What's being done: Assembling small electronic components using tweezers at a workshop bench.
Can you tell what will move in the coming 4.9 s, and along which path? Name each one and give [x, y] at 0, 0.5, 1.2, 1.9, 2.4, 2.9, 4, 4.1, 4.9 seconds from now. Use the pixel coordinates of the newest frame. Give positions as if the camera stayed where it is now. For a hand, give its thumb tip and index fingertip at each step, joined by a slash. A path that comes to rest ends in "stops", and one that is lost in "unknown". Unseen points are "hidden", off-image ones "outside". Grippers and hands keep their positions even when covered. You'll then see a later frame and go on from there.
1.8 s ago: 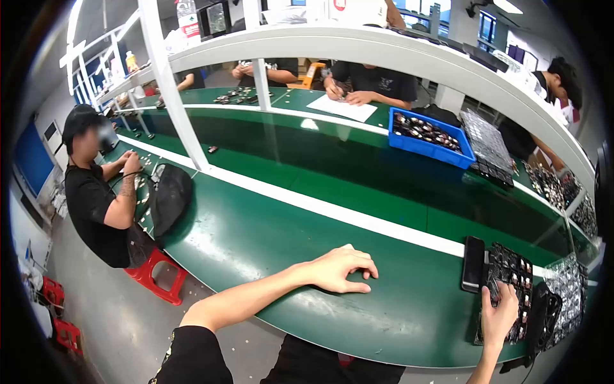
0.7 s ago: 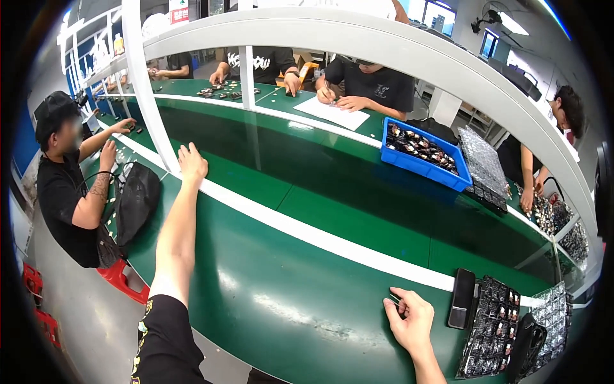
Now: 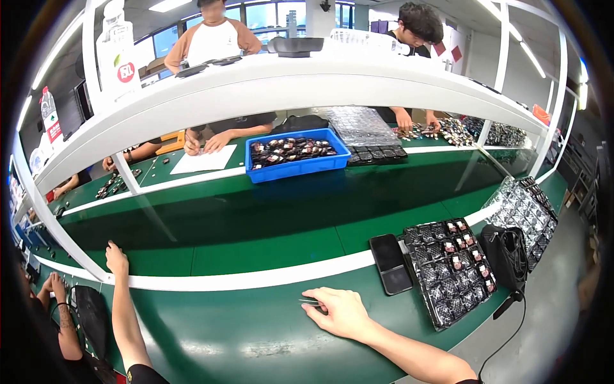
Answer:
metal tweezers: [312, 303] [317, 284] [309, 303] [311, 324] stops
open black smartwatch case with red circuit board: hidden [293, 322] [279, 321] [285, 326] [283, 326] [284, 325] [283, 329] stops
left hand: [118, 249]/[109, 238] [293, 334]/[297, 306] [285, 337]/[285, 313] [285, 343]/[285, 317] [282, 340]/[282, 317] [281, 341]/[282, 317] [279, 344]/[278, 319] stops
right hand: [306, 306]/[306, 295] [328, 285]/[321, 294] [310, 310]/[308, 307] [310, 326]/[304, 323] [308, 324]/[301, 319] [306, 324]/[300, 320] [306, 326]/[299, 319] [306, 327]/[299, 320] [305, 329]/[298, 325]

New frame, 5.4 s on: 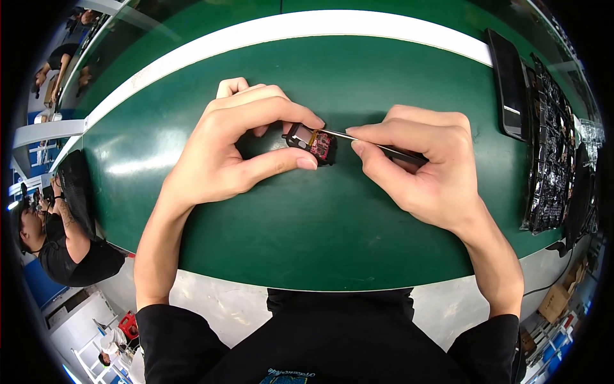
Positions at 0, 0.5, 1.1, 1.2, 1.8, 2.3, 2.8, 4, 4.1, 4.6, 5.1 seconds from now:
metal tweezers: [372, 145] [377, 132] [368, 124] [359, 133] [328, 136] [566, 155] [569, 160] [531, 136] [544, 137] [388, 89] [398, 84]
open black smartwatch case with red circuit board: [311, 142] [312, 142] [315, 140] [316, 144] [318, 150] [565, 150] [564, 154] [573, 166] stops
left hand: [304, 176]/[309, 128] [308, 175]/[315, 122] [307, 173]/[317, 119] [298, 174]/[318, 116] [288, 170]/[310, 112] [287, 167]/[299, 129] [293, 160]/[304, 127] [304, 161]/[312, 132] [302, 160]/[310, 130] [317, 136]/[319, 121] [323, 141]/[319, 133]
right hand: [365, 144]/[354, 133] [375, 139]/[369, 129] [362, 131]/[356, 113] [349, 143]/[346, 119] [322, 173]/[334, 127] [543, 150]/[553, 128] [558, 150]/[561, 161] [525, 141]/[537, 131] [537, 136]/[548, 126] [384, 94]/[389, 93] [385, 98]/[391, 80]

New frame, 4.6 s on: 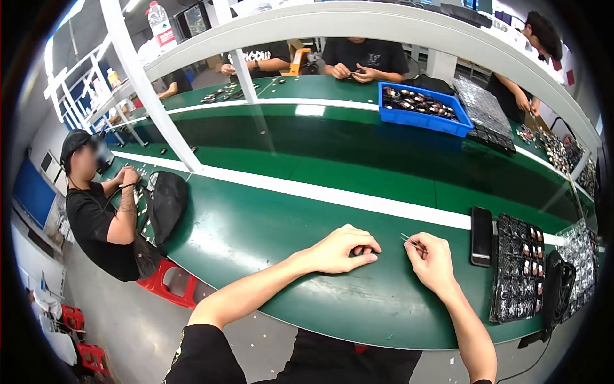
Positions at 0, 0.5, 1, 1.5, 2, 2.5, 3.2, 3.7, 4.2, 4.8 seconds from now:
metal tweezers: [413, 243] [418, 241] [414, 245] [411, 241] [411, 242] [417, 246] [418, 243] [419, 240] [427, 235] [408, 236]
open black smartwatch case with red circuit board: [194, 149] [194, 149] [194, 149] [194, 149] [194, 149] [194, 149] hidden hidden [341, 222] [388, 228]
left hand: [375, 260]/[377, 253] [377, 263]/[375, 259] [376, 259]/[374, 256] [370, 247]/[368, 245] [373, 251]/[370, 249] [375, 255]/[370, 254] [235, 156]/[225, 147] [221, 152]/[215, 148] [368, 231]/[376, 204] [366, 254]/[381, 221]
right hand: [410, 246]/[412, 245] [410, 248]/[415, 239] [407, 247]/[410, 241] [406, 244]/[408, 239] [405, 246]/[408, 241] [408, 246]/[412, 242] [412, 243]/[415, 242] [411, 239]/[414, 236] [418, 236]/[419, 237] [414, 234]/[412, 239]

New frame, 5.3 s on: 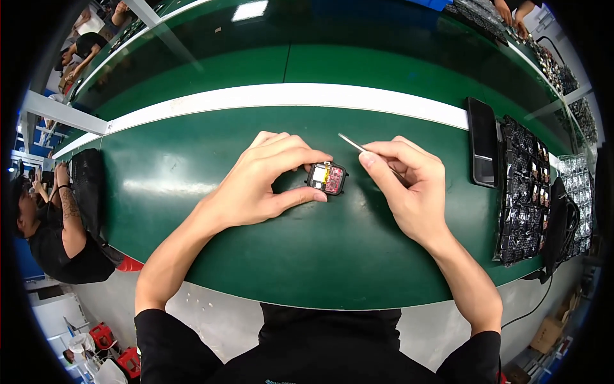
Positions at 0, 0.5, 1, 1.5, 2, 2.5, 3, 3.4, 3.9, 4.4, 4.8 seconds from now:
metal tweezers: [369, 155] [364, 185] [365, 184] [351, 178] [359, 185] [359, 188] [360, 187] [359, 189] [359, 188] [333, 186] [368, 173]
open black smartwatch case with red circuit board: [327, 178] [322, 180] [321, 178] [319, 177] [313, 184] [313, 185] [314, 186] stops
left hand: [317, 199]/[328, 157] [311, 207]/[323, 164] [311, 204]/[319, 163] [311, 200]/[315, 165] [302, 210]/[311, 168] [302, 207]/[313, 171] [306, 205]/[313, 176] [303, 207]/[312, 173] [305, 204]/[315, 173] [306, 206]/[313, 174] [305, 204]/[317, 167]
right hand: [364, 159]/[363, 153] [361, 186]/[359, 181] [361, 183]/[354, 173] [356, 185]/[352, 172] [355, 186]/[351, 178] [356, 188]/[350, 182] [354, 188]/[346, 179] [354, 188]/[349, 184] [355, 189]/[351, 183] [349, 201]/[345, 193] [367, 178]/[365, 166]

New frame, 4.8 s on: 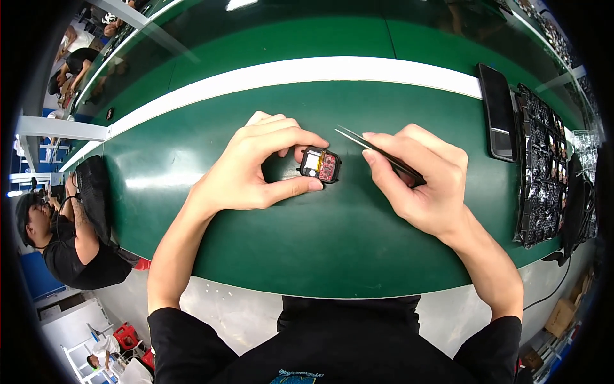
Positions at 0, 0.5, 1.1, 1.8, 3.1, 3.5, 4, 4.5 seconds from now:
metal tweezers: [376, 151] [364, 168] [362, 162] [361, 161] [557, 195] [562, 148] [367, 126] [371, 153]
open black smartwatch case with red circuit board: [319, 165] [334, 171] [345, 174] [343, 173] [558, 192] [559, 195] stops
open black smartwatch case with red circuit board: [110, 113] [110, 113] [110, 113] hidden [222, 100] [281, 111] [328, 155] [324, 154]
left hand: [311, 188]/[321, 147] [322, 188]/[345, 135] [254, 96]/[249, 72] [129, 98]/[121, 99] [233, 105]/[232, 85] [274, 126]/[286, 89] [325, 173]/[334, 120] [320, 179]/[330, 136]
right hand: [375, 156]/[371, 143] [350, 191]/[353, 154] [351, 186]/[360, 156] [348, 186]/[358, 155] [549, 193]/[557, 196] [560, 152]/[550, 147] [369, 134]/[359, 129] [366, 156]/[359, 144]

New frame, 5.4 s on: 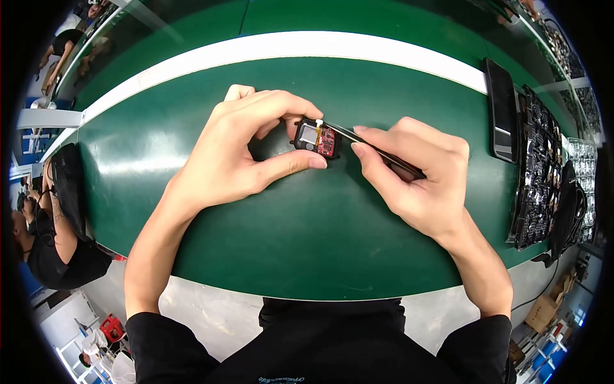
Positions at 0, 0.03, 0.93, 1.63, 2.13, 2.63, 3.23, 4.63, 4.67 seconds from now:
metal tweezers: [372, 149] [372, 148] [366, 149] [365, 155] [364, 156] [364, 157] [363, 158] [364, 129] [362, 134]
open black smartwatch case with red circuit board: [318, 138] [316, 138] [310, 145] [310, 151] [309, 154] [309, 153] [309, 153] [316, 148] [313, 149]
left hand: [311, 170]/[320, 118] [310, 169]/[319, 118] [295, 176]/[310, 126] [298, 183]/[314, 133] [299, 184]/[311, 138] [302, 181]/[311, 138] [300, 180]/[310, 138] [299, 179]/[323, 124] [298, 178]/[323, 123]
right hand: [365, 151]/[361, 136] [364, 150]/[361, 134] [359, 150]/[353, 142] [360, 155]/[357, 150] [358, 158]/[355, 153] [358, 157]/[355, 152] [355, 158]/[352, 154] [363, 139]/[362, 123] [361, 141]/[360, 124]

